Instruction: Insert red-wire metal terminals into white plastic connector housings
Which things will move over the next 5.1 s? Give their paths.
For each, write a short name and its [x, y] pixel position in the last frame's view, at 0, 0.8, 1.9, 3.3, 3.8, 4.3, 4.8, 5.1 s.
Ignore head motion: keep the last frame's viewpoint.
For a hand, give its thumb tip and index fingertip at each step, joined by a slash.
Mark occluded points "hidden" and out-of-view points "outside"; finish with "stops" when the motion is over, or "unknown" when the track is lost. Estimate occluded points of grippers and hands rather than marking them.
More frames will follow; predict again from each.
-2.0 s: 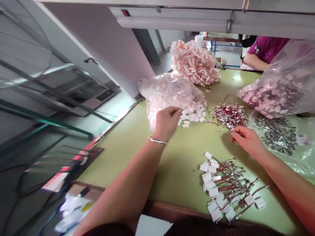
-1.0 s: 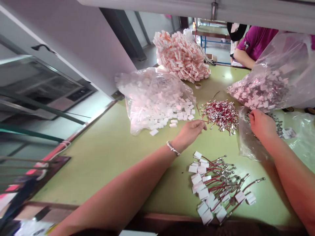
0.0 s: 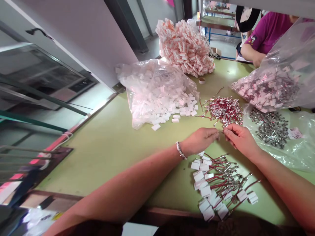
red wire with metal terminals: [218, 132] [218, 138] [211, 142] stops
red wire with metal terminals: hidden hidden [201, 115] [220, 130] [212, 137] [212, 142] stops
red wire with metal terminals: hidden hidden hidden hidden hidden [196, 118] [195, 116] [198, 108]
left hand: [219, 135]/[218, 143] [216, 140]/[217, 144] [199, 117]/[198, 119] [219, 131]/[219, 138] [208, 118]/[204, 119] [188, 120]/[189, 121] [190, 118]/[193, 119] [198, 112]/[200, 110]
right hand: [223, 131]/[224, 136] [221, 137]/[225, 143] [256, 122]/[256, 124] [225, 131]/[227, 131] [224, 135]/[224, 138] [246, 118]/[248, 123] unknown

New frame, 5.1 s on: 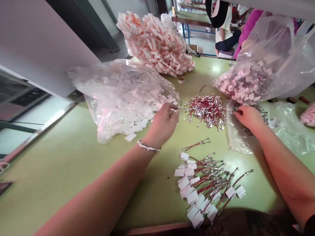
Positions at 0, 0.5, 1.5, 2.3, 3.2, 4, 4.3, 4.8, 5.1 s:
red wire with metal terminals: [176, 110] [189, 125] [200, 137] [197, 150] stops
red wire with metal terminals: hidden hidden hidden [191, 121] [201, 129] [204, 135] [194, 146] stops
red wire with metal terminals: hidden hidden hidden hidden hidden hidden hidden [177, 120] [181, 113]
left hand: [177, 115]/[179, 111] [198, 128]/[197, 128] [202, 136]/[202, 140] [193, 121]/[195, 126] [202, 132]/[201, 139] [203, 135]/[201, 139] [193, 117]/[184, 116] [175, 124]/[171, 125] [179, 118]/[176, 120]
right hand: [236, 113]/[238, 114] [236, 114]/[234, 113] [205, 137]/[207, 143] [240, 109]/[238, 105] [207, 130]/[204, 132] [209, 137]/[211, 142] [203, 142]/[204, 146] unknown

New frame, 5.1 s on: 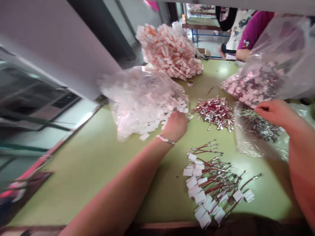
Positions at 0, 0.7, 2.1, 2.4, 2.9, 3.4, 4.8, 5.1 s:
red wire with metal terminals: [191, 115] [189, 114] [207, 127] [208, 126] [209, 128] [210, 133] stops
left hand: [189, 120]/[186, 121] [188, 117]/[185, 126] [212, 129]/[205, 132] [211, 129]/[207, 134] [211, 132]/[210, 134] [209, 134]/[212, 139] [208, 132]/[211, 134] [210, 133]/[211, 136]

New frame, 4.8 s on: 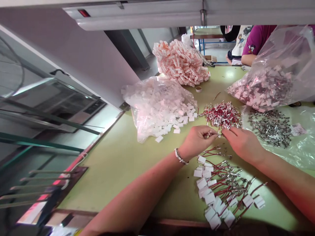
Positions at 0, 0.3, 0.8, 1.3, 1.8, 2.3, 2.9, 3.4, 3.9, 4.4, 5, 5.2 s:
red wire with metal terminals: [215, 134] [216, 135] [217, 135] [215, 138] [217, 126] [225, 136] [209, 124] [215, 132] [217, 131] [216, 145] stops
red wire with metal terminals: hidden hidden hidden hidden hidden hidden hidden hidden hidden [205, 120] [211, 128] [210, 128]
left hand: [215, 135]/[218, 137] [218, 136]/[218, 139] [220, 137]/[218, 140] [219, 141]/[217, 144] [221, 132]/[223, 123] [222, 143]/[231, 139] [214, 125]/[216, 130] [219, 134]/[221, 136] [216, 132]/[219, 133] [211, 121]/[210, 129] [217, 128]/[217, 135] [216, 128]/[216, 135]
right hand: [229, 135]/[224, 135] [226, 136]/[222, 138] [223, 137]/[225, 143] [226, 138]/[223, 142] [226, 128]/[225, 134] [225, 131]/[229, 135] [227, 130]/[223, 126] [225, 134]/[220, 134] [226, 136]/[223, 138] [254, 124]/[260, 127] [240, 125]/[235, 125] [238, 126]/[233, 127]

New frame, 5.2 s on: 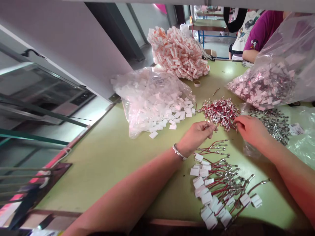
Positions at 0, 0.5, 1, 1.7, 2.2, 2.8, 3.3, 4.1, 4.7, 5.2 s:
red wire with metal terminals: [209, 125] [208, 126] [216, 130] [217, 140] [217, 139] hidden hidden hidden hidden hidden
red wire with metal terminals: hidden hidden hidden hidden [206, 127] [216, 130] [218, 135] [215, 137] hidden hidden
red wire with metal terminals: hidden hidden hidden hidden hidden hidden hidden [207, 122] [211, 128] [218, 134]
left hand: [215, 126]/[215, 133] [214, 125]/[212, 133] [219, 130]/[216, 136] [216, 139]/[218, 142] [213, 126]/[214, 129] [220, 133]/[219, 141] [219, 136]/[219, 146] [208, 124]/[208, 132] [217, 129]/[216, 133] [218, 136]/[217, 143]
right hand: [238, 125]/[232, 125] [225, 146]/[223, 146] [225, 133]/[223, 134] [222, 140]/[223, 144] [250, 122]/[253, 124] [226, 132]/[224, 133] [224, 136]/[223, 140] [240, 119]/[242, 126] [250, 116]/[248, 117] [224, 136]/[221, 140]

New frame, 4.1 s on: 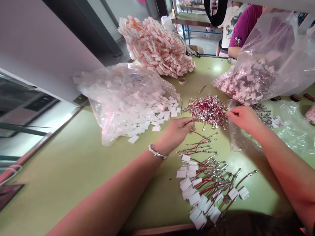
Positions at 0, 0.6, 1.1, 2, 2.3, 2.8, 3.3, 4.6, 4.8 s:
red wire with metal terminals: [193, 121] [197, 127] [205, 132] [200, 133] hidden hidden hidden hidden hidden
red wire with metal terminals: hidden hidden hidden hidden hidden hidden [203, 129] [198, 134] [202, 133]
white plastic connector housing: hidden hidden hidden hidden hidden hidden [157, 126] [187, 139] [187, 139]
left hand: [194, 123]/[194, 132] [203, 128]/[203, 132] [204, 134]/[204, 141] [200, 137]/[198, 114] [191, 131]/[198, 133] [169, 127]/[172, 121] [159, 129]/[160, 121] [188, 139]/[187, 138] [189, 140]/[186, 141]
right hand: [226, 116]/[229, 122] [236, 112]/[235, 113] [210, 134]/[208, 139] [224, 124]/[223, 125] [216, 131]/[215, 133] [204, 127]/[198, 124] [206, 130]/[206, 134] [201, 138]/[201, 143] [203, 138]/[204, 144]

